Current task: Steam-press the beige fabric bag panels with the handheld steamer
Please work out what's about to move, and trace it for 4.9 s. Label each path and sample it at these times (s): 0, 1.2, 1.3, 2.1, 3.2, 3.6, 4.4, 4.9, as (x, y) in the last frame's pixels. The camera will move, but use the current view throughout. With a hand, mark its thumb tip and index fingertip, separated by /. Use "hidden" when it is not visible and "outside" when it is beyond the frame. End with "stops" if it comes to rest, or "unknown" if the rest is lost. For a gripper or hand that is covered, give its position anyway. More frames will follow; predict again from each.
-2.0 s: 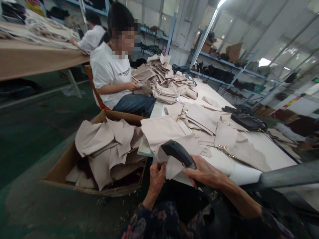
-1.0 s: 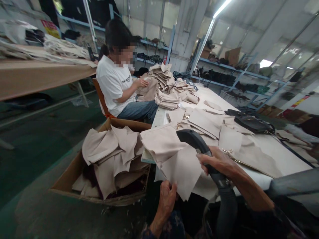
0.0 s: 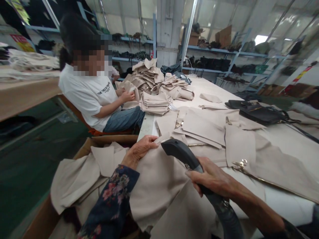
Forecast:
black handheld steamer with hose: (186, 157) (259, 209) (256, 212) (252, 196) outside outside (229, 214) (229, 220)
beige fabric bag panel: (162, 189) (169, 196) (172, 204) (165, 198) (144, 154) hidden hidden hidden
beige fabric bag panel: hidden hidden hidden hidden (222, 195) (176, 155) (165, 175) (159, 176)
left hand: (160, 147)/(164, 143) (155, 156)/(155, 150) (168, 163)/(166, 157) (189, 182)/(194, 177) (149, 123)/(150, 120) (193, 156)/(192, 153) (189, 200)/(198, 193) (188, 201)/(197, 195)
right hand: (187, 174)/(190, 176) outside outside (250, 217)/(253, 219) outside outside outside outside

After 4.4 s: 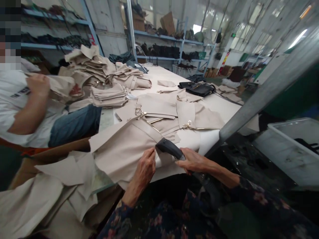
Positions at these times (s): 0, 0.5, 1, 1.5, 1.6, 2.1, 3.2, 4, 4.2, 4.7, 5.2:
black handheld steamer with hose: (174, 151) (174, 153) (173, 145) (160, 132) (152, 130) (145, 124) (176, 118) (162, 142) (149, 140) (155, 145) (164, 146)
beige fabric bag panel: (129, 147) (124, 151) (125, 151) (130, 153) (129, 155) (132, 159) hidden hidden hidden hidden hidden
beige fabric bag panel: hidden hidden hidden hidden hidden hidden (153, 138) (111, 158) (108, 160) (105, 161) (112, 155)
left hand: (153, 158)/(160, 152) (154, 159)/(159, 153) (154, 159)/(160, 155) (125, 127)/(126, 126) (127, 127)/(129, 131) (128, 132)/(131, 131) unknown
right hand: (179, 166)/(180, 164) (178, 162)/(181, 162) (178, 157)/(180, 156) (163, 143)/(164, 143) (154, 140)/(155, 140) (147, 134)/(149, 134) (176, 132)/(180, 134) (165, 156)/(168, 154) (152, 153)/(155, 152) (159, 158)/(162, 157) (170, 160)/(171, 159)

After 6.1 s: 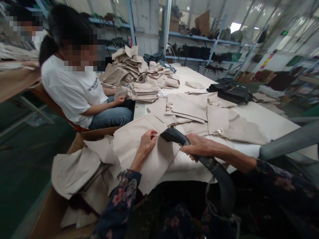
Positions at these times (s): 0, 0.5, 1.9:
black handheld steamer with hose: (180, 139) (180, 140) (190, 128)
right hand: (184, 151)/(188, 153) (186, 152)/(190, 153) (192, 143)/(199, 146)

